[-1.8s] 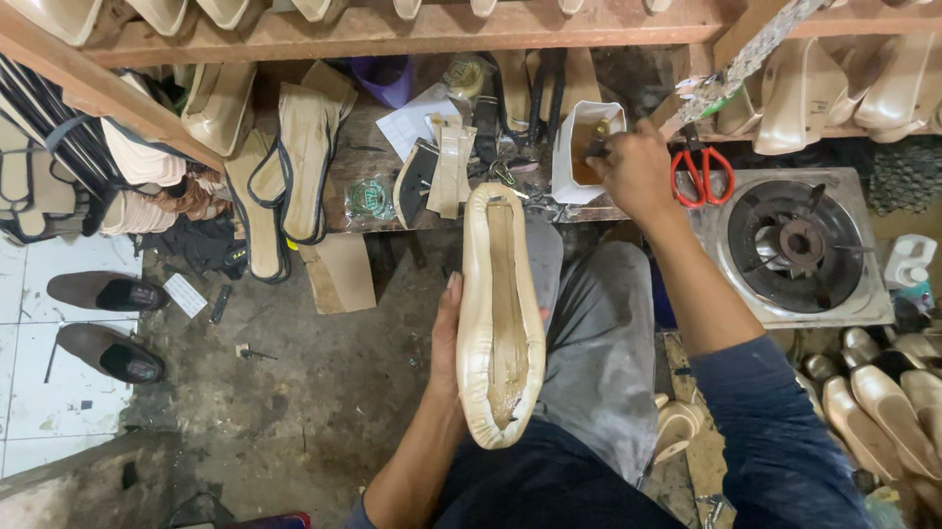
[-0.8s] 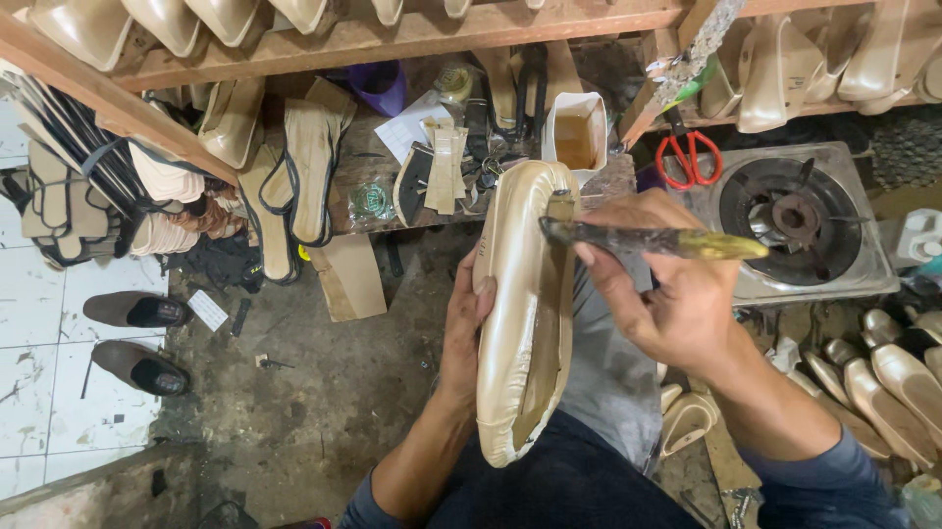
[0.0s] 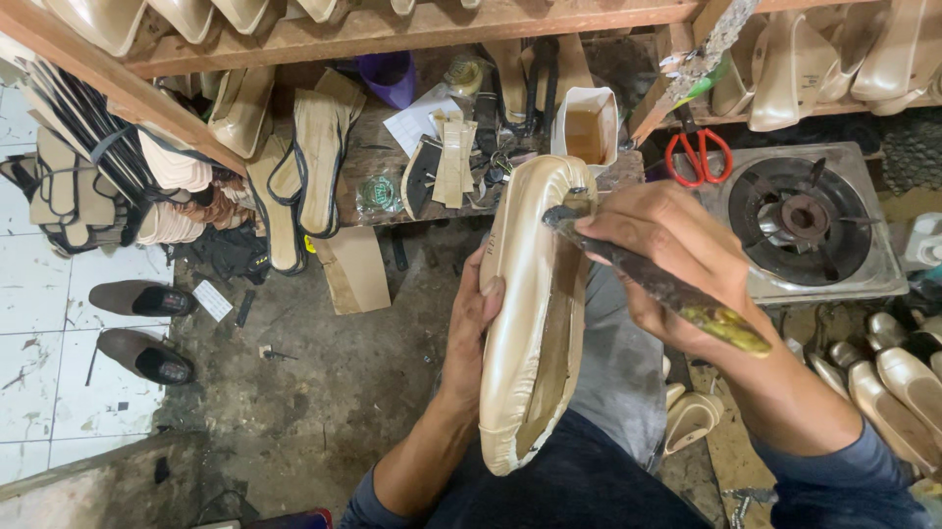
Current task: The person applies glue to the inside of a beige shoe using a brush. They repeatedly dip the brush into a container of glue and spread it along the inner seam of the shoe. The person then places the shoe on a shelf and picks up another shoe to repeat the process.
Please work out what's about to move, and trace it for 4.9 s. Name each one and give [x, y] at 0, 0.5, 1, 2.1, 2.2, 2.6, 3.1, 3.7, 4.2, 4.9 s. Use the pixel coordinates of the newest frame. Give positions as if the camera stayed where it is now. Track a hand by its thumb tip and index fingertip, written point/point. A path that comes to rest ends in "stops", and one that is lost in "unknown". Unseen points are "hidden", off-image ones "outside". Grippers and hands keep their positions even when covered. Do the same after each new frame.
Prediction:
glue brush with yellow-tipped handle: [656, 279] [658, 285] [640, 299] [623, 353] [634, 311] [570, 398] [630, 175] [816, 217] [764, 267] outside
beige shoe: [533, 313] [534, 313] [535, 310] [527, 301] [523, 299] [497, 259] [531, 274] [522, 283] [595, 281] outside
left hand: [496, 286]/[507, 239] [493, 284]/[510, 234] [492, 283]/[510, 235] [480, 268]/[504, 228] [475, 259]/[507, 229] [449, 219]/[502, 213] [486, 241]/[541, 229] [481, 239]/[551, 239] [492, 244]/[559, 205] [501, 260]/[487, 230]
right hand: [611, 247]/[602, 223] [609, 233]/[598, 216] [592, 261]/[588, 232] [602, 335]/[580, 292] [588, 294]/[568, 287] [549, 359]/[534, 322] [580, 221]/[580, 200] [706, 215]/[715, 184] [722, 345]/[758, 207] outside

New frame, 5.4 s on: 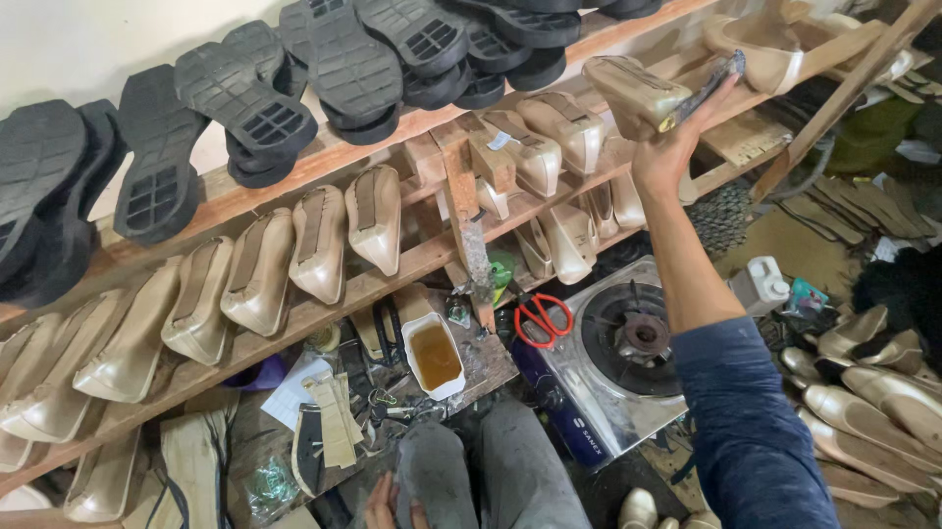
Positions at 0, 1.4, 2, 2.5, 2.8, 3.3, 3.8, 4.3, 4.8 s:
glue brush with yellow-tipped handle: [702, 93] [822, 122] [609, 310] [510, 467] [537, 409] [523, 435] [572, 407] [605, 402] [560, 394]
beige shoe: [640, 97] [774, 72] [774, 72] [774, 72] [774, 72] [774, 72] [774, 72] [774, 72] hidden
left hand: [416, 479]/[383, 455] [426, 491]/[415, 460] [432, 502]/[418, 471] [457, 501]/[447, 426] outside/[509, 465] outside/[490, 485] outside/[526, 487] outside/[540, 487] [516, 528]/[546, 461]
right hand: [640, 115]/[742, 66] [774, 111]/[889, 90] [576, 308]/[628, 284] [484, 481]/[521, 410] [513, 432]/[553, 359] [491, 453]/[547, 377] [522, 424]/[601, 353] [546, 414]/[634, 355] [519, 410]/[587, 343]

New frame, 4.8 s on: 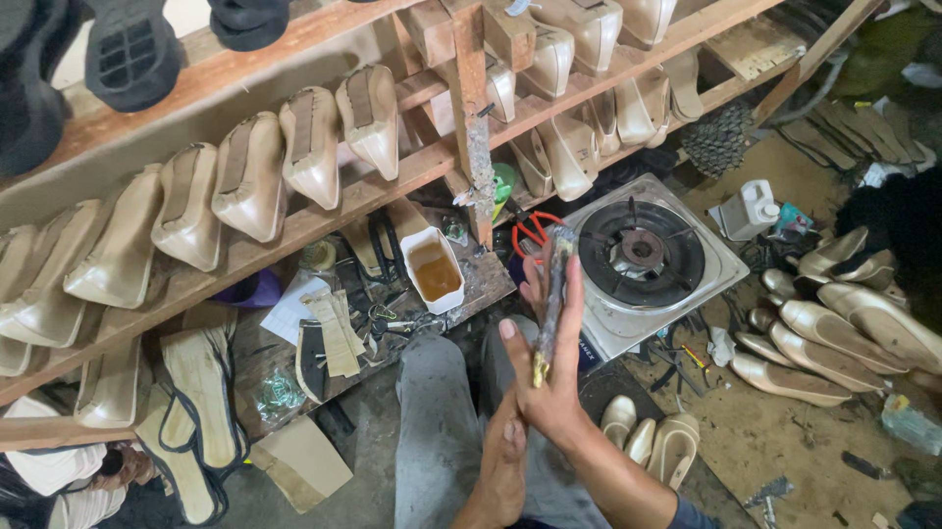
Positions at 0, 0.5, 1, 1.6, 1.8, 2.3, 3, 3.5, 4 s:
glue brush with yellow-tipped handle: [552, 306] [645, 317] [653, 437] [689, 463] [739, 489] [556, 396] [543, 249] [548, 310] [627, 327]
beige shoe: [673, 450] [670, 454] [669, 457] [666, 458] [680, 468] [545, 395] [412, 421] [318, 380] [276, 357]
left hand: [506, 428]/[533, 373] [457, 393]/[479, 387] [420, 401]/[431, 390] [427, 396]/[438, 383] [438, 401]/[448, 387] [555, 434]/[533, 346] [370, 405]/[429, 387] [315, 374]/[288, 362] [270, 364]/[247, 344]
right hand: [511, 322]/[582, 256] [632, 298]/[617, 276] [634, 435]/[646, 437] [658, 447]/[671, 461] [686, 474]/[691, 481] [580, 387]/[532, 363] [530, 239]/[522, 244] [521, 320]/[522, 301] [604, 327]/[602, 323]

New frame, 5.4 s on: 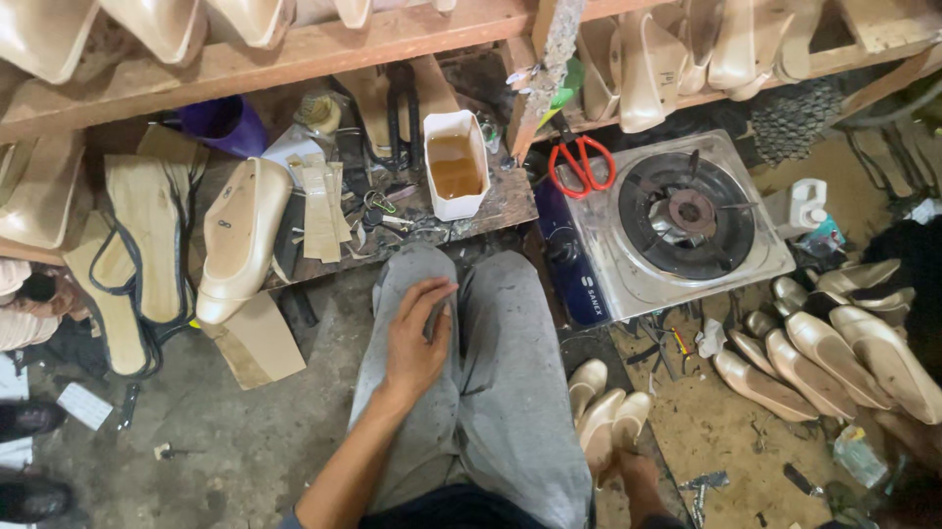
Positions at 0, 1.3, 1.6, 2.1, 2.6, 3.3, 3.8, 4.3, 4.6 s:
glue brush with yellow-tipped handle: hidden [616, 368] [593, 293] [558, 181] [538, 122] [461, 156] [490, 143] [598, 199] [574, 346]
beige shoe: [630, 426] [478, 278] [495, 394] [373, 347] [397, 352] [413, 360] [414, 361] [404, 346] [409, 348]
left hand: [446, 309]/[451, 286] [344, 263]/[408, 226] [392, 378]/[475, 332] [294, 351]/[369, 289] [339, 335]/[414, 318] [353, 345]/[411, 315] [357, 347]/[406, 313] [322, 353]/[371, 280] [297, 397]/[363, 273]
right hand: [609, 436]/[605, 445] [542, 380]/[561, 307] [599, 333]/[591, 333] [617, 149]/[569, 162] [506, 141]/[511, 123] [467, 177]/[465, 152] [489, 179]/[499, 160] [506, 247]/[521, 201] [466, 307]/[481, 283]

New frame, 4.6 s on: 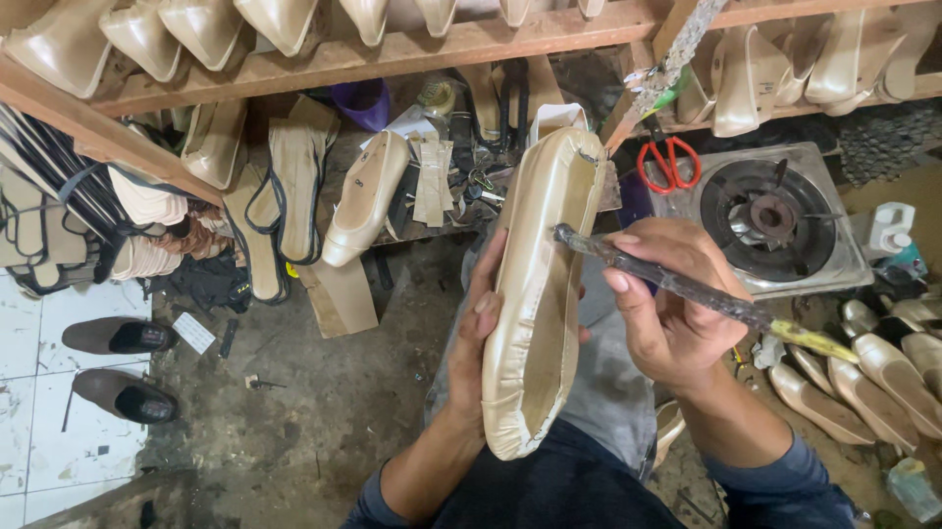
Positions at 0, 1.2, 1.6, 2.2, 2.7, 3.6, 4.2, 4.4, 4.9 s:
glue brush with yellow-tipped handle: [701, 292] [667, 295] [640, 376] [631, 375] [593, 467] [623, 450] [693, 242] [676, 239] [719, 248]
beige shoe: [540, 292] [537, 298] [537, 292] [532, 297] [531, 298] [523, 296] [547, 260] [534, 284] [537, 287]
left hand: [478, 306]/[503, 230] [480, 307]/[502, 236] [484, 304]/[499, 234] [487, 294]/[497, 235] [485, 290]/[501, 238] [472, 280]/[507, 246] [415, 255]/[459, 219] [415, 204]/[428, 205] [442, 197]/[433, 186]
right hand: [606, 258]/[627, 238] [587, 280]/[593, 258] [571, 350]/[576, 322] [562, 374]/[552, 322] [554, 402]/[541, 371] [560, 437]/[546, 414] [695, 246]/[698, 210] [664, 242]/[679, 204] [695, 244]/[731, 210]

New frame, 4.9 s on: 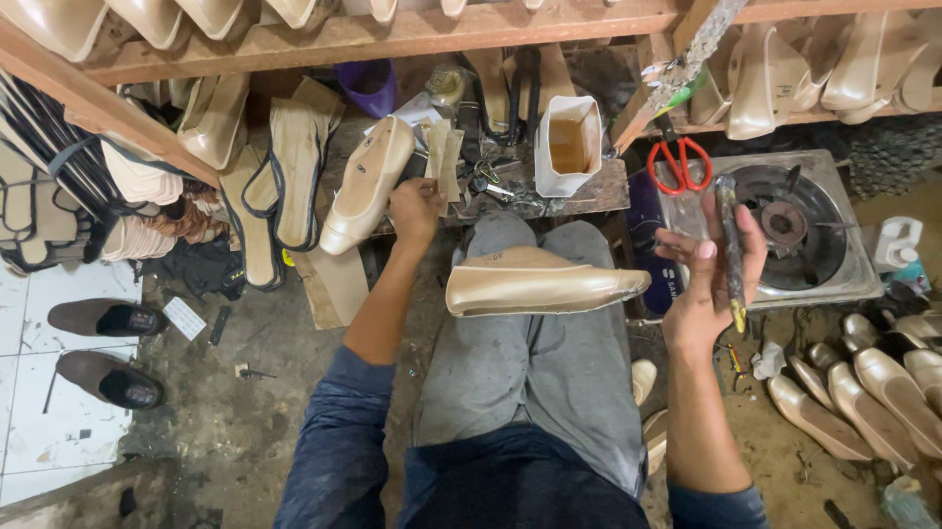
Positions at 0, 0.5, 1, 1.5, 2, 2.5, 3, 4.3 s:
glue brush with yellow-tipped handle: [732, 253] [657, 225] [725, 275] [669, 291] [650, 258] [666, 237] [645, 245] [583, 135]
beige shoe: [545, 284] [545, 284] [553, 276] [560, 264] [559, 265] [554, 262] [508, 236] [500, 274]
tan cardboard strip: [439, 159] [552, 230] [616, 249] [573, 274] [568, 276] [566, 270] [530, 256] [525, 240]
left hand: [446, 190]/[438, 178] [480, 252]/[490, 227] [491, 270]/[484, 247] [510, 267]/[502, 242] [521, 275]/[495, 247] [512, 271]/[489, 246] [443, 270]/[436, 201] [529, 324]/[454, 250]
right hand: [708, 247]/[745, 215] [599, 226]/[657, 169] [663, 268]/[732, 239] [617, 289]/[674, 255] [569, 278]/[682, 238] [594, 269]/[687, 206] [595, 309]/[638, 206] [577, 158]/[591, 145]

